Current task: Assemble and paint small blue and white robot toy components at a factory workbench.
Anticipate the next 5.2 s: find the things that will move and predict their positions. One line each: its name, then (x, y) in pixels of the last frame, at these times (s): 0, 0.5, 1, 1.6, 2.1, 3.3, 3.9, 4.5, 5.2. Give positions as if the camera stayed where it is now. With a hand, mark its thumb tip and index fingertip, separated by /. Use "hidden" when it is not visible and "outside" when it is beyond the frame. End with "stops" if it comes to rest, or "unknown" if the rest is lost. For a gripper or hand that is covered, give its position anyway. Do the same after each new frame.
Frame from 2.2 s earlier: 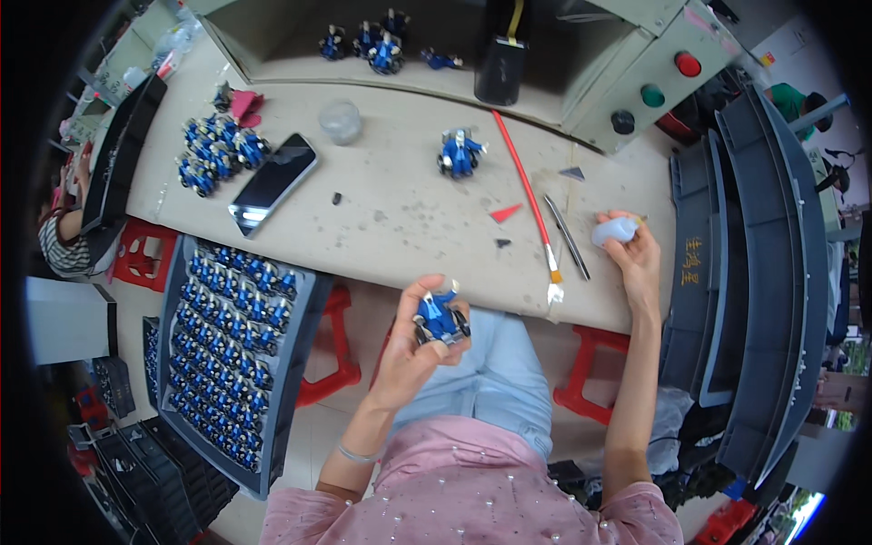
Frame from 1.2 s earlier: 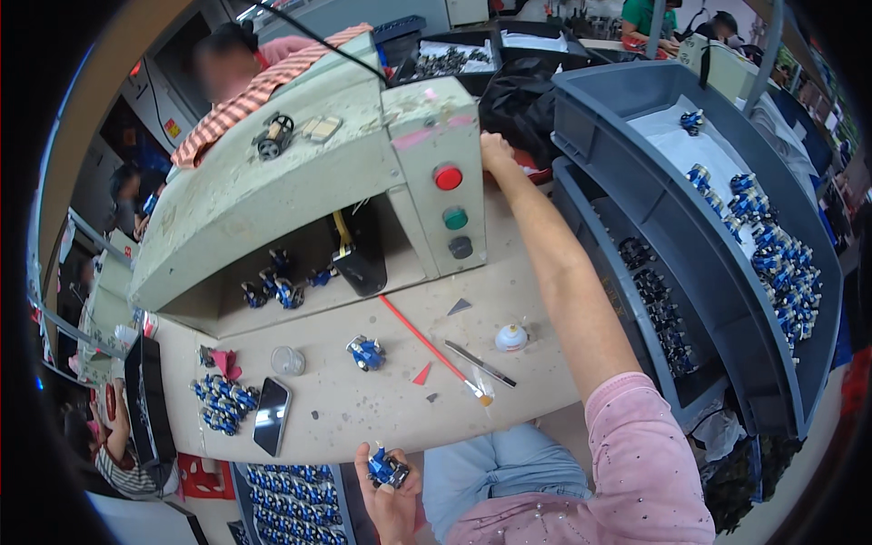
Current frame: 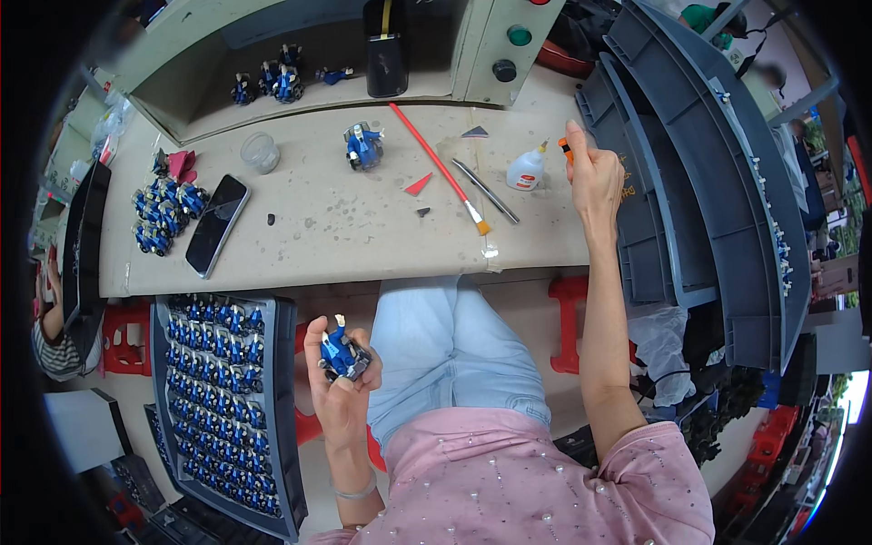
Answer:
blue toy figure in a wheelchair: (343, 354) (342, 343) (346, 345) (347, 346) (348, 346) (350, 347) (350, 339) (360, 318) (347, 323)
white glue bottle with yellow nozzle: (526, 169) (526, 169) (526, 169) (526, 169) (526, 169) (526, 169) (526, 169) (526, 169) (524, 211)
orange lighter: (567, 150) (586, 153) (568, 154) (560, 154) (559, 152) (559, 153) (579, 74) hidden hidden
right hand: (571, 125)/(573, 179) (596, 131)/(571, 157) (572, 125)/(567, 169) (566, 131)/(562, 168) (566, 128)/(563, 168) (565, 130)/(562, 169) (571, 79)/(566, 89) (568, 88)/(566, 65) (512, 228)/(517, 197)

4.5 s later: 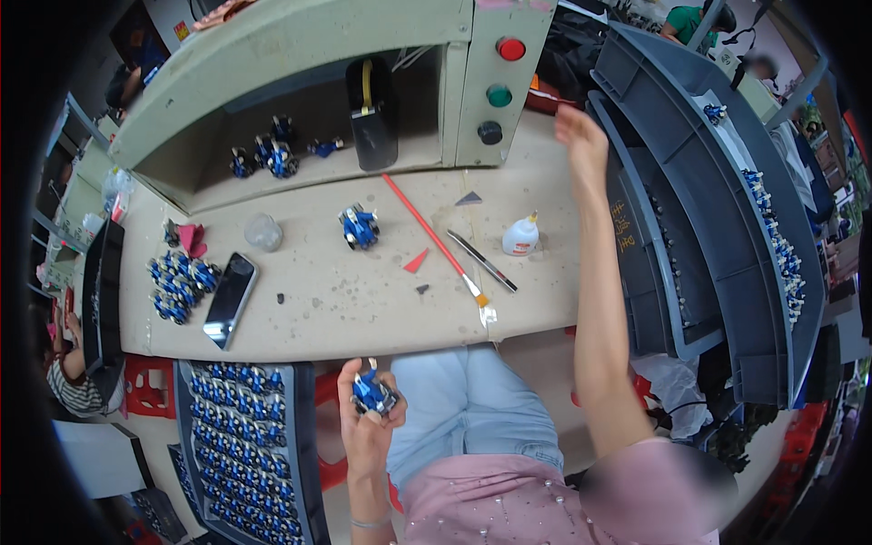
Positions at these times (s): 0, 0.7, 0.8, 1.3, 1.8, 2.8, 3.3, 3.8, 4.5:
blue toy figure in a wheelchair: (372, 391) (360, 396) (358, 389) (358, 388) (376, 388) (391, 386) stops
white glue bottle with yellow nozzle: (520, 236) (521, 283) (482, 347) (460, 394) (465, 372) (458, 401) hidden hidden (459, 402)
left hand: (378, 406)/(359, 358) (348, 405)/(351, 363) (353, 399)/(347, 361) (337, 396)/(347, 365) (386, 404)/(370, 373) (399, 399)/(385, 367) (398, 401)/(385, 368) (397, 404)/(385, 370) (406, 409)/(387, 374)
right hand: (566, 135)/(562, 110) (512, 300)/(517, 267) (480, 363)/(477, 327) (459, 411)/(444, 373) (484, 377)/(468, 346) (445, 413)/(457, 378) unknown

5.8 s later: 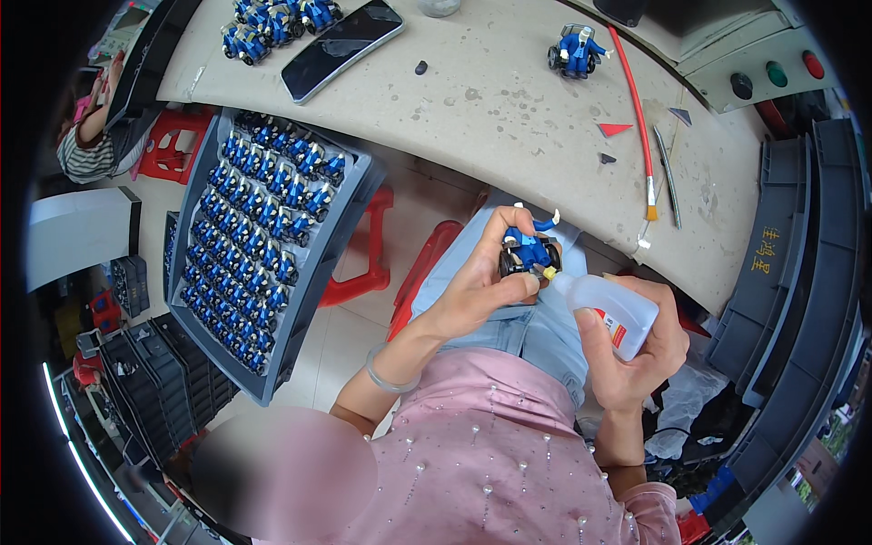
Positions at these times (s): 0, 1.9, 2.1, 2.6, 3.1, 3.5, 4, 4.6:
blue toy figure in a wheelchair: (529, 251) (472, 217) (489, 223) (536, 223) (577, 230) (577, 235) (576, 237) (579, 242)
white glue bottle with yellow nozzle: (612, 312) (725, 214) stops
small dark plastic toy part: (606, 158) (622, 159) (631, 180) (625, 217) (628, 235) (603, 251) (592, 252) (595, 257)
left hand: (536, 283)/(530, 229) (463, 234)/(468, 194) (489, 240)/(490, 202) (538, 248)/(534, 200) (582, 262)/(575, 208) (587, 268)/(581, 213) (590, 269)/(583, 219) (590, 275)/(586, 223)
right hand: (580, 309)/(616, 283) (628, 165)/(627, 152) (639, 179)/(635, 165) (620, 222)/(622, 201) (624, 240)/(638, 222) (608, 250)/(611, 237) (604, 250)/(600, 238) (600, 251)/(598, 238)

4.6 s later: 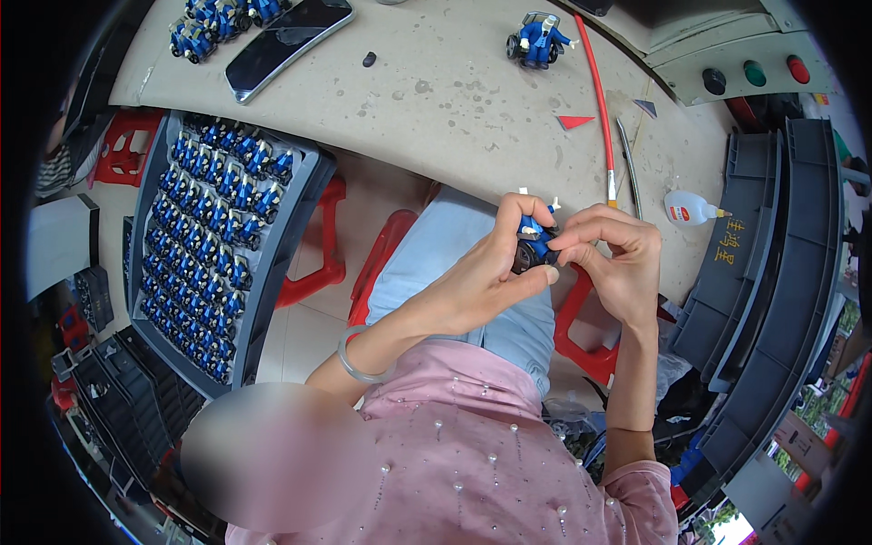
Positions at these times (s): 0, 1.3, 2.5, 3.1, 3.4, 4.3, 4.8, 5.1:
blue toy figure in a wheelchair: (535, 241) (550, 262) (515, 241) (484, 236) (487, 239) (488, 245) (480, 237) (487, 228)
white glue bottle with yellow nozzle: (689, 208) (689, 208) (689, 208) (692, 218) (668, 244) (607, 293) (617, 294) (608, 319)
left hand: (548, 275)/(542, 222) (562, 303)/(559, 236) (462, 221)/(528, 224) (425, 194)/(492, 212) (420, 205)/(494, 215) (502, 286)/(494, 225) (495, 279)/(487, 210) (480, 252)/(493, 196)
right hand: (558, 250)/(556, 237) (574, 277)/(586, 257) (693, 253)/(726, 246) (684, 212)/(703, 197) (653, 245)/(674, 206) (608, 306)/(602, 265) (603, 311)/(607, 269) (572, 325)/(610, 280)

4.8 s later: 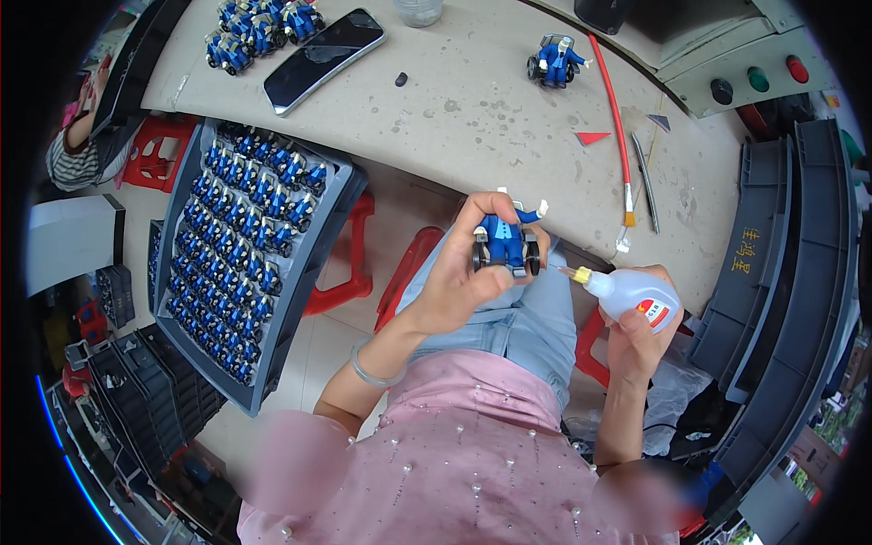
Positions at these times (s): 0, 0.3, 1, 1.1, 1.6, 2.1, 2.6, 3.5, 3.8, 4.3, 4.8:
blue toy figure in a wheelchair: (505, 243) (511, 235) (512, 237) (512, 238) (512, 239) (514, 240) (518, 241) (488, 231) (457, 228) (369, 218) (397, 217)
white glue bottle with yellow nozzle: (632, 296) (623, 316) (616, 309) (615, 310) (618, 305) (623, 297) (620, 297) (717, 234) (712, 229) stops
small dark plastic toy part: (401, 79) (401, 79) (401, 79) (401, 79) (401, 79) (401, 79) (401, 79) (401, 79) (401, 79) (401, 79) (432, 121)
left hand: (518, 281)/(512, 219) (505, 255)/(517, 206) (517, 261)/(515, 208) (516, 262)/(515, 209) (518, 264)/(516, 211) (523, 269)/(519, 214) (530, 267)/(523, 215) (473, 221)/(488, 196) (438, 215)/(452, 194) (356, 217)/(362, 192) (400, 229)/(400, 193)
right hand: (621, 315)/(624, 276) (590, 326)/(625, 284) (582, 316)/(615, 279) (581, 315)/(615, 279) (583, 311)/(615, 276) (592, 306)/(617, 272) (591, 303)/(618, 269) (708, 233)/(721, 220) (714, 241)/(735, 236) (428, 82)/(413, 64) (480, 112)/(475, 110)

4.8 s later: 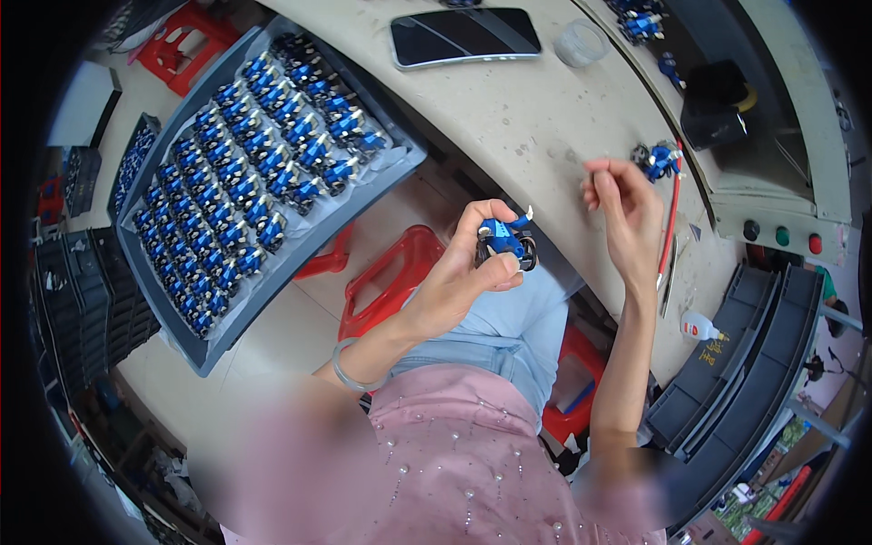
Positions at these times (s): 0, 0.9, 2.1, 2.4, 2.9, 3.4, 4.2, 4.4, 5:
blue toy figure in a wheelchair: (505, 241) (569, 291) (572, 319) (570, 328) (570, 332) (588, 348) (589, 350) (591, 338) (575, 306)
small dark plastic toy part: (562, 164) (592, 293) (585, 331) (579, 340) (579, 342) (594, 361) (594, 365) (606, 355) hidden
left hand: (512, 256)/(512, 218) (582, 344)/(570, 265) (581, 360)/(578, 296) (577, 328)/(577, 312) (576, 331)/(574, 318) (582, 382)/(592, 335) (584, 382)/(600, 342) (586, 374)/(601, 327) (587, 339)/(593, 276)
right hand: (599, 177)/(592, 171) (595, 298)/(589, 294) (596, 334)/(597, 318) (586, 345)/(581, 334) (586, 348)/(586, 336) (596, 370)/(612, 357) (591, 371)/(611, 362) (596, 358)/(617, 350) (591, 325)/(605, 300)

